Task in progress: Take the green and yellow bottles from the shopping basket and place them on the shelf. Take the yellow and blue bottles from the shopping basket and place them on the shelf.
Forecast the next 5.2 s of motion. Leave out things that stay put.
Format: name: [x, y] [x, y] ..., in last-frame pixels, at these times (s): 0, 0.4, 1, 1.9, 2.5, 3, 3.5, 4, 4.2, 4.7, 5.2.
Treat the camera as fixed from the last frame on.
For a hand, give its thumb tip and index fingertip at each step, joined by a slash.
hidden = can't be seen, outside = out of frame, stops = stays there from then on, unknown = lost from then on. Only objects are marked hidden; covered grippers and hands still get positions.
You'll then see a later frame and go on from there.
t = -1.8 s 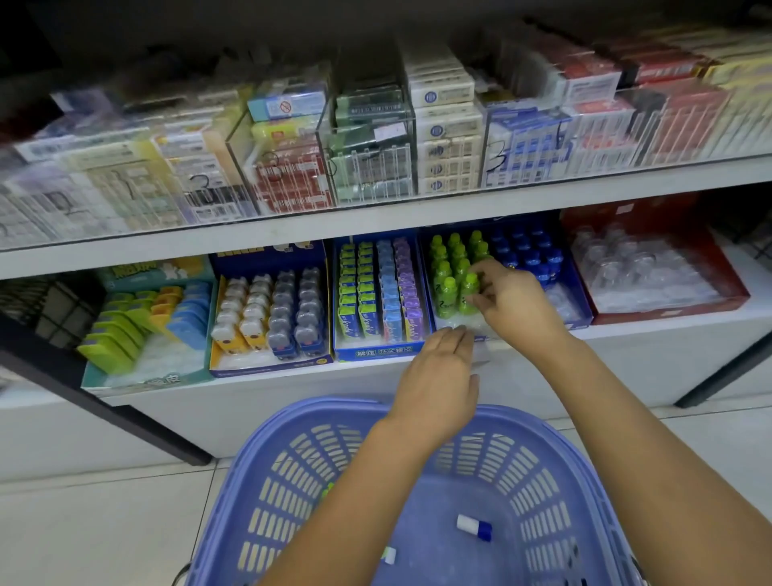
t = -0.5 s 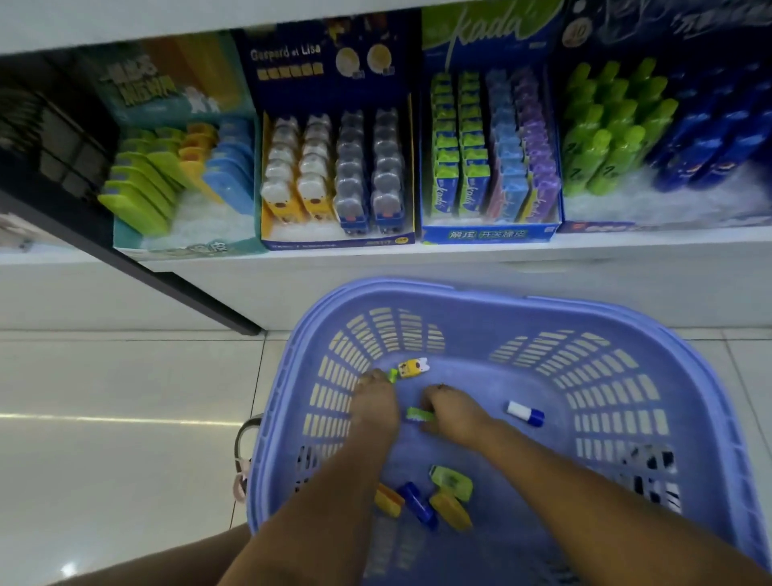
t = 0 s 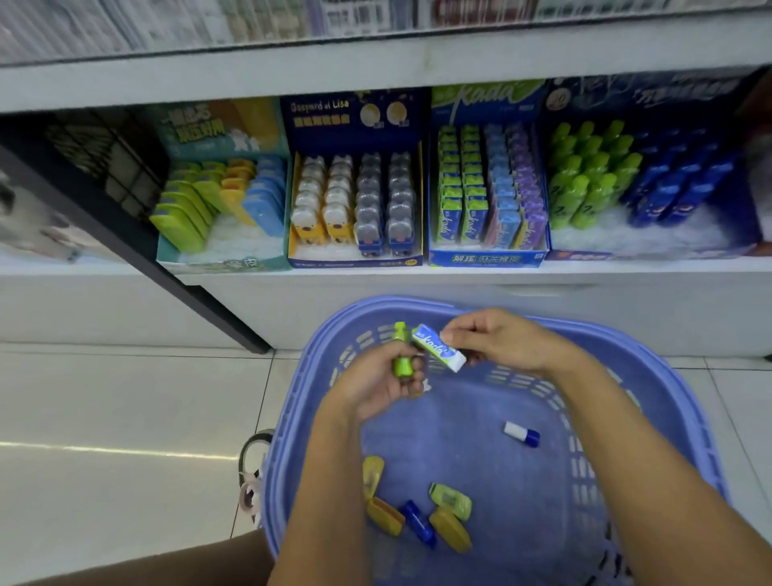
green bottle-shaped eraser: [402, 352] [405, 304] [393, 290] [565, 204] [640, 187] [626, 202] stops
green and blue Kada eraser: [438, 347] [484, 199] hidden hidden [475, 221] stops
flat lime-green eraser case: [451, 500] [451, 500] [451, 500] [451, 500] [451, 500] [451, 500] [451, 500] [449, 485] [465, 442] [407, 293] [196, 188]
flat yellow eraser case: [373, 475] [373, 475] [373, 475] [373, 475] [373, 475] [373, 475] [373, 475] [371, 439] [370, 422] [368, 369] [187, 303]
left hand: [417, 352]/[425, 350] [401, 273]/[429, 296] [390, 271]/[428, 272] [581, 212]/[559, 174] [611, 297]/[610, 229] [609, 298]/[608, 236] [388, 468]/[399, 426] [384, 447]/[382, 434] [388, 437]/[383, 424] [388, 318]/[408, 327] [145, 258]/[181, 255]
right hand: [441, 338]/[437, 351] [487, 210]/[490, 179] [448, 211]/[454, 206] [566, 189]/[574, 176] [642, 187]/[646, 154] [640, 199]/[629, 167] [478, 486]/[441, 440] [450, 488]/[436, 459] [468, 445]/[466, 437] [410, 297]/[407, 278] [193, 181]/[180, 147]

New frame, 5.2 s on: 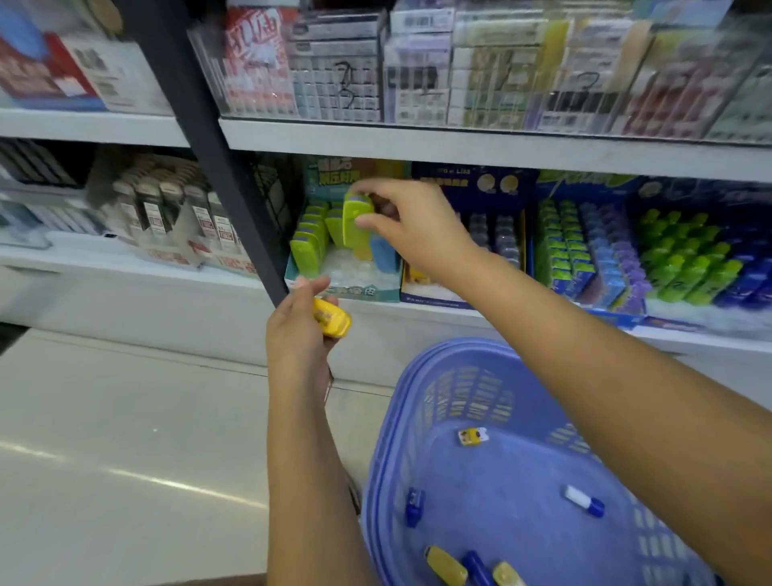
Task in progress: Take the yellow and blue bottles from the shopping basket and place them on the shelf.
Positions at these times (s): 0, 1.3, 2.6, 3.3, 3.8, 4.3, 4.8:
flat lime-green eraser case: [357, 224] [335, 238] stops
flat yellow eraser case: [330, 318] [323, 257] [351, 248] [359, 249] stops
small yellow and white cartoon eraser: [473, 436] [473, 436] [473, 436] [473, 436] [473, 436] [468, 444] [540, 450]
blue bottle-shaped eraser: [414, 506] [414, 506] [414, 506] [414, 506] [436, 493] [458, 480] [479, 467]
white eraser with blue base: [584, 500] [584, 500] [584, 500] [584, 500] [584, 500] [584, 500] [590, 466]
left hand: [301, 275]/[330, 276] [334, 268]/[309, 250] [369, 300]/[359, 274] [401, 313]/[404, 340] [436, 499]/[422, 485] [438, 497]/[422, 483] [479, 473]/[480, 479]
right hand: [359, 218]/[351, 190] [309, 271]/[321, 264] [366, 240]/[358, 233] [420, 310]/[414, 292] [501, 482]/[481, 458] [475, 433]/[468, 424] [545, 458]/[541, 454]

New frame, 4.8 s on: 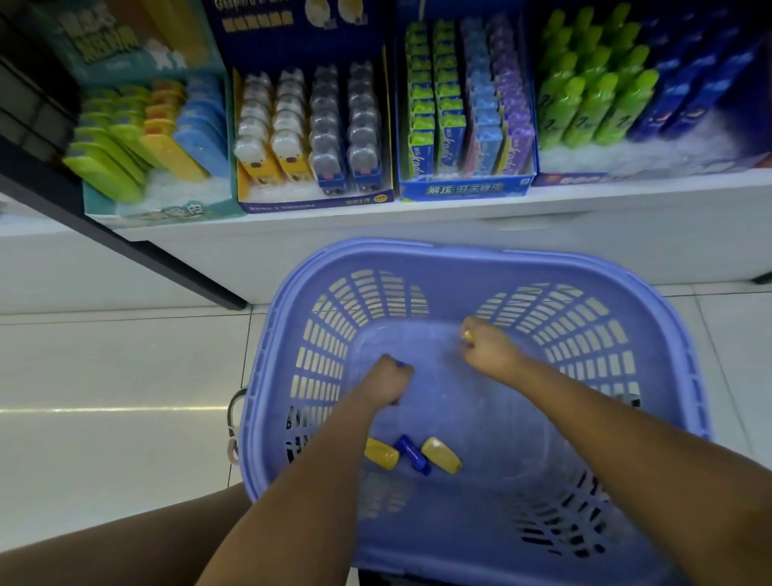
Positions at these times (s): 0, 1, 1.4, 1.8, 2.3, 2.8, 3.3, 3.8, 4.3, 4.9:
small yellow and white cartoon eraser: [467, 335] [544, 239] [636, 207] outside outside outside outside [447, 111] [297, 177] [294, 175]
blue bottle-shaped eraser: [401, 366] [420, 249] [548, 191] [747, 138] outside [743, 94] [739, 98] stops
white eraser with blue base: [501, 346] [482, 246] [598, 197] outside outside [754, 110] outside hidden hidden hidden
left hand: [405, 370]/[401, 378] [432, 268]/[432, 231] [547, 220]/[567, 163] [711, 182]/outside outside/[765, 33] [746, 96]/[760, 79] outside [420, 124]/[430, 100] [291, 242]/[273, 186] [351, 310]/[358, 305]
right hand: [470, 343]/[468, 338] [480, 258]/[490, 236] [575, 200]/[570, 192] [742, 167]/[745, 124] outside outside outside [469, 98]/[483, 65] [287, 162]/[294, 153] [384, 338]/[384, 322]

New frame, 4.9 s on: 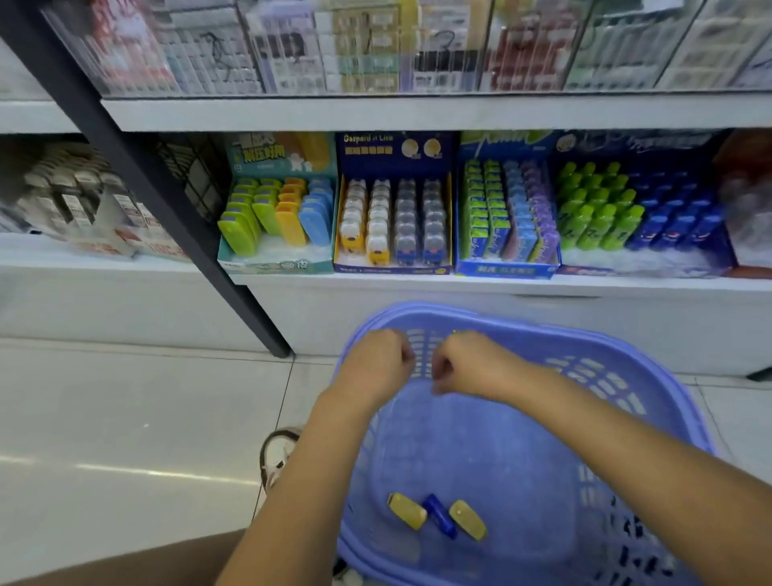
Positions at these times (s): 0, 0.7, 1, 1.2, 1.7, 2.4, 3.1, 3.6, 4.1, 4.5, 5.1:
flat yellow eraser case: [468, 520] [460, 506] [475, 444] [470, 378] [286, 204] [283, 239] [281, 233] stops
flat yellow eraser case: [408, 510] [428, 463] [437, 443] [426, 372] [283, 300] [272, 294] [276, 234] [280, 245] stops
left hand: [407, 356]/[411, 354] [417, 500]/[405, 492] [445, 438]/[448, 438] [430, 371]/[440, 352] [284, 288]/[294, 280] [265, 290]/[282, 281] [262, 269]/[257, 250] [275, 277]/[257, 247] [276, 279]/[260, 248] [269, 282]/[249, 249] [453, 473]/[435, 479]
right hand: [432, 384]/[431, 371] [461, 506]/[459, 488] [465, 433]/[470, 430] [456, 377]/[461, 359] [294, 206]/[293, 186] [295, 214]/[291, 224] [273, 224]/[279, 209] [272, 237]/[279, 229] [278, 226]/[285, 227] [300, 243]/[280, 219] [516, 488]/[513, 475]

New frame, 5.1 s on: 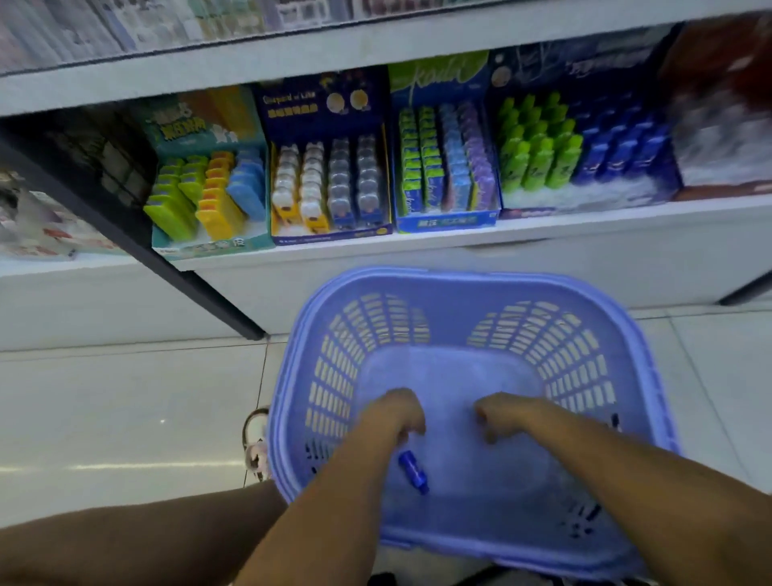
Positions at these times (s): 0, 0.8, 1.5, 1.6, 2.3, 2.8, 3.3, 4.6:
blue bottle-shaped eraser: [414, 471] [471, 318] [574, 183] [577, 172] [622, 158] [592, 178] [614, 144] [594, 178]
left hand: [424, 429]/[408, 436] [468, 310]/[476, 316] [588, 166]/[592, 165] [585, 157]/[584, 152] [621, 136]/[628, 131] [595, 175]/[605, 154] [636, 133]/[613, 138] [611, 154]/[603, 143]
right hand: [488, 435]/[487, 424] [489, 327]/[478, 305] [622, 205]/[611, 209] [612, 212]/[603, 213] [645, 165]/[623, 189] [628, 175]/[626, 190] [641, 158]/[634, 143] [633, 185]/[627, 182]

